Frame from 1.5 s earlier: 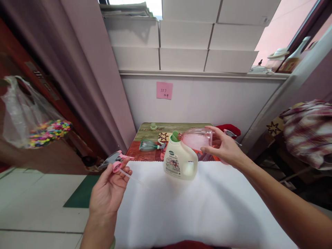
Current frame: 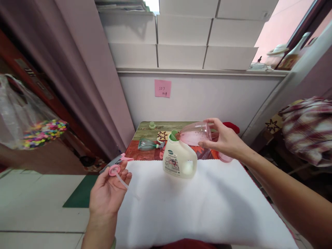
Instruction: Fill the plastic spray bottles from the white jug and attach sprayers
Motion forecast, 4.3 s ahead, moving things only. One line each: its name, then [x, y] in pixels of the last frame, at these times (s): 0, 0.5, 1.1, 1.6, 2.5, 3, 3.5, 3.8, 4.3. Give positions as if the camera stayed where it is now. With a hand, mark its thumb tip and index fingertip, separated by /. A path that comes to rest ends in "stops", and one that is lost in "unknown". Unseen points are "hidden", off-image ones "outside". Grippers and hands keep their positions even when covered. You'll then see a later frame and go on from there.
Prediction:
clear pink plastic bottle: [196, 134] [194, 129] [181, 121] [181, 121] [207, 159] [208, 175] [200, 180] [198, 183] [198, 188]
pink and grey sprayer head: [115, 165] [113, 166] [109, 165] [118, 164] [129, 150] [147, 143] [165, 152] [155, 153] [167, 156]
left hand: [112, 169]/[117, 162] [107, 169]/[109, 172] [102, 170]/[109, 169] [117, 168]/[120, 162] [129, 158]/[133, 152] [148, 149]/[151, 147] [167, 159]/[170, 157] [161, 159]/[160, 154] [169, 162]/[172, 158]
right hand: [198, 143]/[203, 123] [196, 135]/[197, 112] [181, 127]/[177, 106] [182, 126]/[177, 106] [215, 163]/[213, 150] [219, 185]/[217, 165] [200, 199]/[212, 172] [196, 201]/[213, 178] [193, 202]/[213, 191]

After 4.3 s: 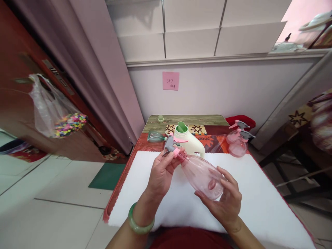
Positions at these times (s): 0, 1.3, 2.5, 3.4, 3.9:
left hand: [175, 151]/[177, 147] [180, 152]/[181, 150] [180, 152]/[184, 151] [176, 150]/[182, 152] [179, 153]/[186, 153]
right hand: [198, 190]/[219, 181] [199, 191]/[209, 192] [200, 188]/[208, 197] [198, 187]/[204, 191] [194, 193]/[214, 176]

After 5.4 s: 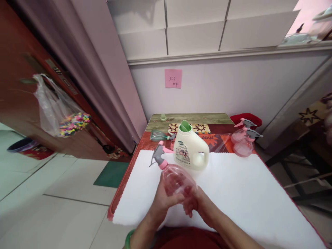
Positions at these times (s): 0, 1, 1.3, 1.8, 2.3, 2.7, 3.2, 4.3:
clear pink plastic bottle: [179, 183] [159, 149] [156, 144] stops
pink and grey sprayer head: [160, 155] [169, 144] stops
clear pink plastic bottle: [243, 147] [243, 147] [243, 147] [245, 146] [239, 160] [222, 198] [207, 188] [219, 167]
pink and grey sprayer head: [252, 134] [252, 134] [252, 134] [254, 133] [245, 138] [220, 154] [200, 144] [185, 126]
left hand: [182, 192]/[175, 168] [151, 147]/[159, 138] [151, 151]/[155, 138] [134, 172]/[130, 167] [150, 165]/[147, 158] [201, 158]/[213, 159] [200, 153]/[202, 151] [188, 129]/[184, 126]

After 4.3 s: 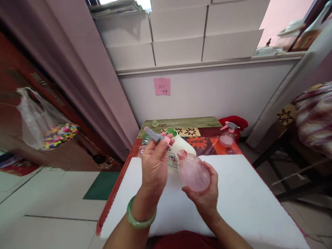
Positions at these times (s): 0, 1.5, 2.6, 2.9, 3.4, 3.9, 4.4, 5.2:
clear pink plastic bottle: [194, 172] [189, 137] [186, 134] [187, 133] [187, 132] [187, 131] [186, 131] [180, 123]
pink and grey sprayer head: [158, 137] [109, 163] [108, 165] [109, 165] stops
left hand: [166, 138]/[164, 135] [109, 166]/[115, 159] [109, 168]/[115, 161] [110, 169]/[116, 161] [113, 169]/[118, 160] [113, 170]/[115, 160] [116, 170]/[118, 160] [115, 171]/[117, 163]
right hand: [183, 186]/[205, 165] [188, 146]/[195, 127] [188, 142]/[190, 122] [187, 141]/[190, 121] [189, 141]/[189, 120] [188, 140]/[188, 120] [188, 140]/[188, 118] [181, 132]/[181, 108]

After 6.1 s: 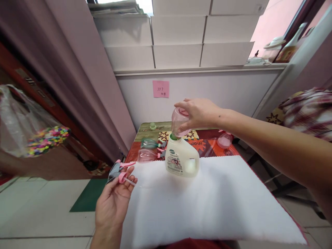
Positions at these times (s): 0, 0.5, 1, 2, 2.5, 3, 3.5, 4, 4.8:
clear pink plastic bottle: [181, 121] [210, 134] [214, 176] [208, 186] [205, 208] [207, 212] [194, 214] [195, 220] [134, 186]
pink and grey sprayer head: [119, 172] [118, 161] [144, 148] [175, 162] [171, 177] [174, 179] [170, 179] [170, 181] [151, 174]
left hand: [121, 178]/[122, 167] [117, 167]/[121, 157] [144, 153]/[148, 149] [180, 168]/[183, 163] [177, 190]/[180, 179] [181, 195]/[187, 190] [177, 196]/[181, 191] [175, 200]/[180, 193] [144, 195]/[144, 183]
right hand: [178, 131]/[176, 111] [208, 139]/[211, 119] [218, 191]/[223, 162] [205, 206]/[222, 178] [197, 215]/[215, 212] [198, 226]/[218, 206] [209, 222]/[193, 196] [209, 229]/[188, 208] [189, 216]/[189, 205]

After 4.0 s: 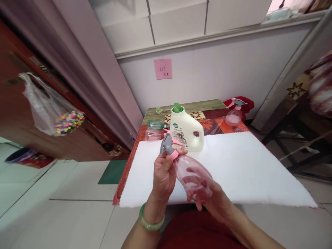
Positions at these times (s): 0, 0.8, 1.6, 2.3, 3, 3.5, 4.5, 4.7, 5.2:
clear pink plastic bottle: [194, 178] [141, 157] [154, 144] [155, 133] stops
pink and grey sprayer head: [170, 145] [156, 149] [167, 142] [168, 134] stops
pink spray bottle with grey sprayer: [234, 115] [234, 115] [234, 115] [234, 115] [233, 113] [234, 111] [200, 175] [195, 176] [189, 174]
left hand: [171, 155]/[177, 152] [150, 164]/[150, 155] [155, 151]/[146, 135] [157, 141]/[145, 126] [172, 147]/[158, 142] [171, 148]/[160, 142] [187, 148]/[194, 146] [179, 150]/[186, 146] [175, 151]/[180, 149]
right hand: [204, 180]/[188, 169] [191, 180]/[192, 172] [193, 183]/[191, 176] [191, 184]/[190, 176] [226, 119]/[245, 115] [225, 115]/[240, 113] [214, 165]/[183, 179] [211, 167]/[182, 189] [199, 186]/[184, 166]

